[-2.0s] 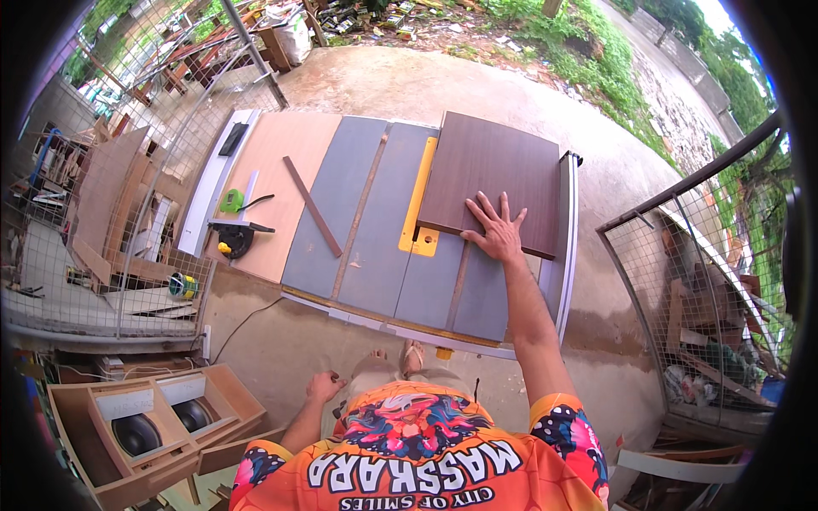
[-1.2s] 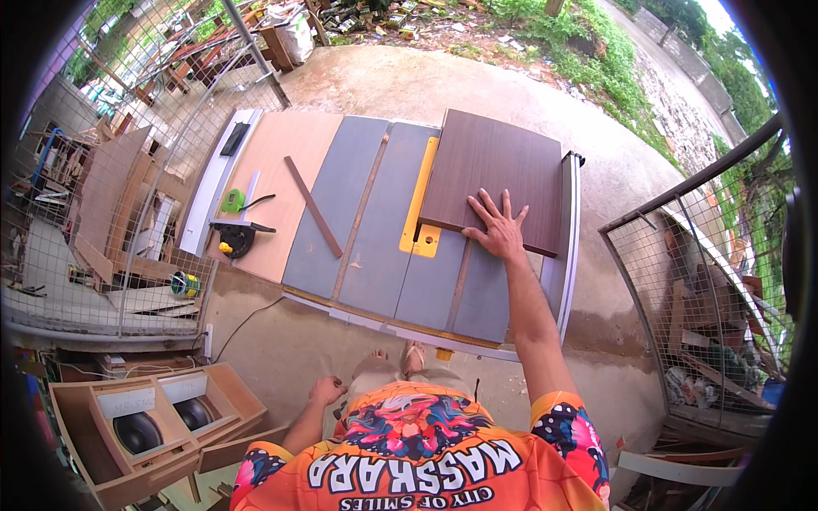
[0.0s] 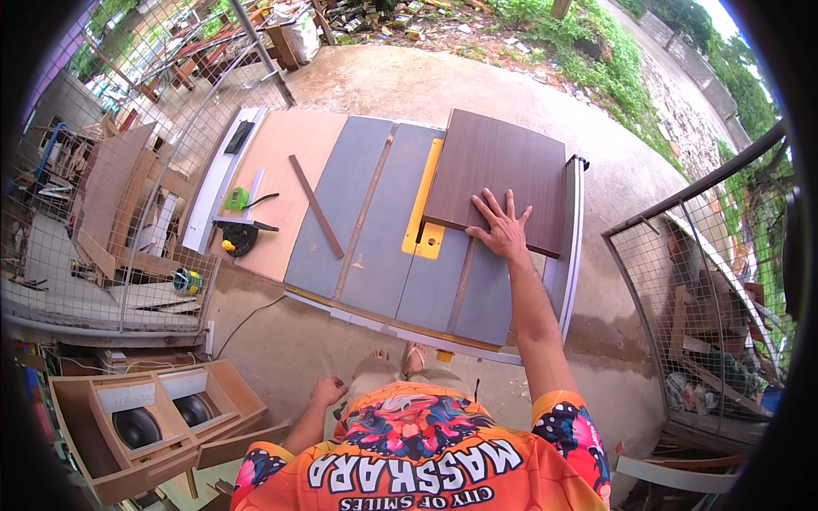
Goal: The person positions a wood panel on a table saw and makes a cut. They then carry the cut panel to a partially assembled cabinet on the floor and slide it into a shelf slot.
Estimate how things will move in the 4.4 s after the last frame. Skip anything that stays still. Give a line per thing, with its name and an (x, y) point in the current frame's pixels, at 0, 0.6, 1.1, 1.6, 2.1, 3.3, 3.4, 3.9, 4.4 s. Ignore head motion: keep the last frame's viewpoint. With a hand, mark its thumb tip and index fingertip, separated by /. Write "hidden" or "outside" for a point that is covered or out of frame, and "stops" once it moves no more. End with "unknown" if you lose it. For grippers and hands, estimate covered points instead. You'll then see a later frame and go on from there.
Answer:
left hand: (347, 390)/(340, 384) (342, 392)/(338, 387) (343, 395)/(337, 389) (342, 398)/(336, 390) (341, 401)/(336, 393) (334, 408)/(329, 400) (332, 410)/(328, 403) (320, 426)/(317, 422) (315, 428)/(311, 422)

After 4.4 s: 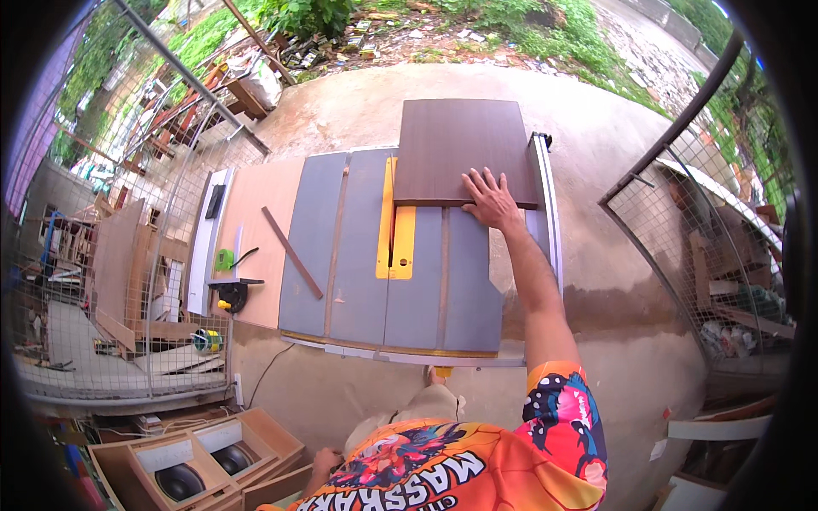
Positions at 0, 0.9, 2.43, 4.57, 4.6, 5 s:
dark brown wood panel: (464, 151) (462, 151) (176, 405) (259, 453) (260, 453) (268, 465)
left hand: (342, 458)/(338, 453) (342, 461)/(337, 456) (171, 448)/(161, 419) (231, 475)/(235, 477) (233, 476)/(237, 478) (239, 488)/(244, 491)
right hand: (465, 208)/(466, 174) (490, 188)/(478, 171) (133, 318)/(106, 306) (355, 371)/(342, 371) (366, 352)/(349, 350) (400, 137)/(409, 138)

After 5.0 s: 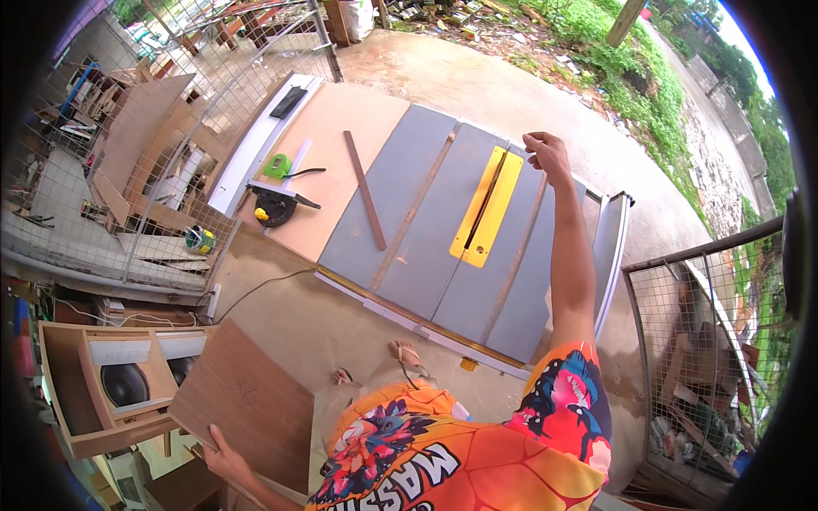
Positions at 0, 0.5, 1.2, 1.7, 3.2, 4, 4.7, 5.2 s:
dark brown wood panel: (248, 406) (259, 439) (263, 451) (250, 472) outside outside outside outside
thin wood offcut strip: hidden (499, 146) (498, 78) hidden hidden hidden hidden hidden
left hand: (210, 426)/(210, 427) (225, 458)/(225, 463) (231, 465)/(236, 470) outside outside outside outside outside
right hand: (523, 136)/(525, 140) (495, 147)/(505, 157) (543, 24)/(546, 30) (327, 287)/(338, 259) outside outside outside outside

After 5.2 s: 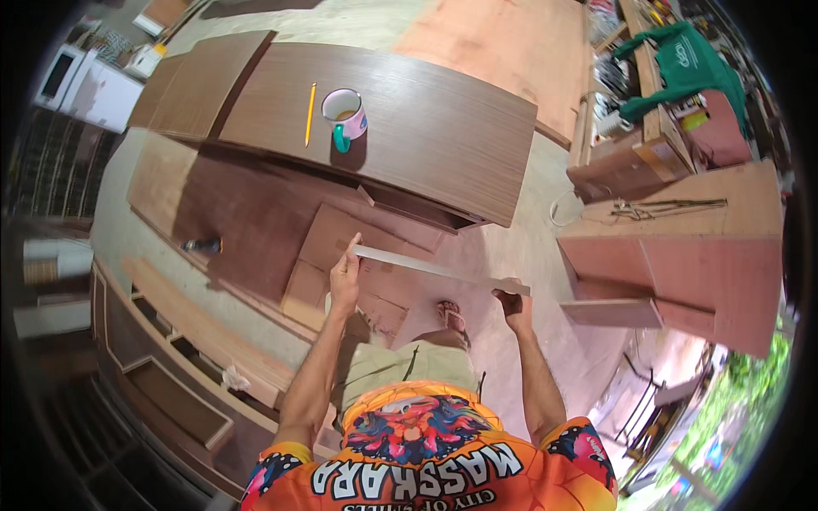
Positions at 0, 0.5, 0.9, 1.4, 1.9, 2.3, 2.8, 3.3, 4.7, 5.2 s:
dark brown wood panel: (441, 276) (428, 242) (431, 226) (425, 216) (425, 210) (429, 206) (428, 204) (437, 206) (424, 205) (442, 209)
dark brown wood panel: (335, 187) (335, 187) (335, 187) (335, 187) (335, 187) (335, 187) (314, 173) (323, 179) (309, 174) (328, 175)
left hand: (352, 252)/(355, 237) (359, 225)/(359, 208) (363, 210)/(364, 199) (362, 198)/(364, 187) (361, 188)/(360, 186) (331, 188)/(326, 188) (307, 176)/(271, 165) (299, 174)/(276, 157) (292, 172)/(272, 162) (303, 172)/(278, 161)
right hand: (495, 291)/(501, 285) (482, 262)/(490, 255) (476, 245)/(482, 243) (473, 235)/(481, 235) (455, 227)/(479, 225) (456, 227)/(475, 226) (455, 226)/(475, 223) (457, 227)/(483, 224) (454, 225)/(473, 226) (461, 227)/(484, 230)

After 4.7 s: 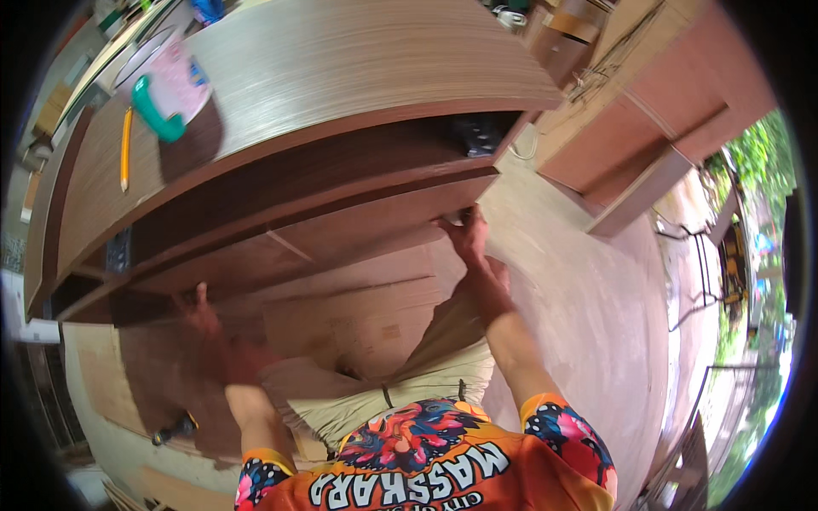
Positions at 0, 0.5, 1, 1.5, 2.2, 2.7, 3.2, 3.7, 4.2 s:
dark brown wood panel: (383, 224) (399, 219) (400, 220) (383, 227) (396, 218) (413, 208) (411, 200) (400, 219) (396, 220)
dark brown wood panel: (224, 276) (239, 265) (235, 264) (222, 276) (235, 269) (239, 253) (244, 261) stops
left hand: (202, 285)/(175, 287) (211, 275)/(179, 280) (211, 278)/(181, 283) (201, 282)/(177, 280) (206, 287)/(182, 282) (230, 263)/(189, 278) (230, 270)/(192, 280) (210, 280)/(180, 283) (213, 274)/(183, 287)
right hand: (435, 222)/(458, 208) (446, 219)/(473, 203) (449, 217)/(472, 202) (435, 225)/(464, 210) (443, 222)/(464, 208) (472, 203)/(477, 190) (475, 207)/(483, 200) (447, 221)/(472, 201) (450, 215)/(476, 197)

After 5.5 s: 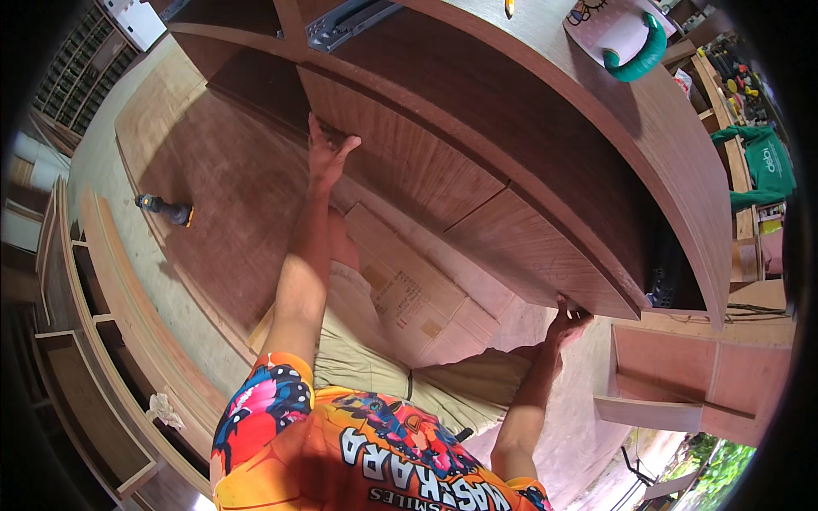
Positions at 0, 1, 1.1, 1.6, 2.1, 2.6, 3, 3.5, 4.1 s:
dark brown wood panel: (537, 258) (536, 259) (536, 259) (537, 259) (536, 256) (547, 264) (547, 264) (540, 266) (539, 275)
dark brown wood panel: (403, 153) (400, 152) (400, 152) (400, 153) (398, 154) (392, 163) (392, 163) (389, 172) (388, 172)
left hand: (359, 139)/(312, 114) (360, 139)/(314, 115) (359, 140)/(313, 116) (359, 140)/(314, 115) (357, 136)/(309, 115) (380, 158)/(323, 113) (401, 153)/(336, 91) (366, 160)/(374, 124) (359, 151)/(373, 119)
right hand: (560, 294)/(585, 304) (558, 296)/(585, 305) (559, 296)/(585, 305) (559, 296)/(583, 305) (555, 294)/(583, 303) (560, 302)/(609, 328) (570, 285)/(611, 287) (564, 277)/(589, 265) (559, 274)/(572, 246)

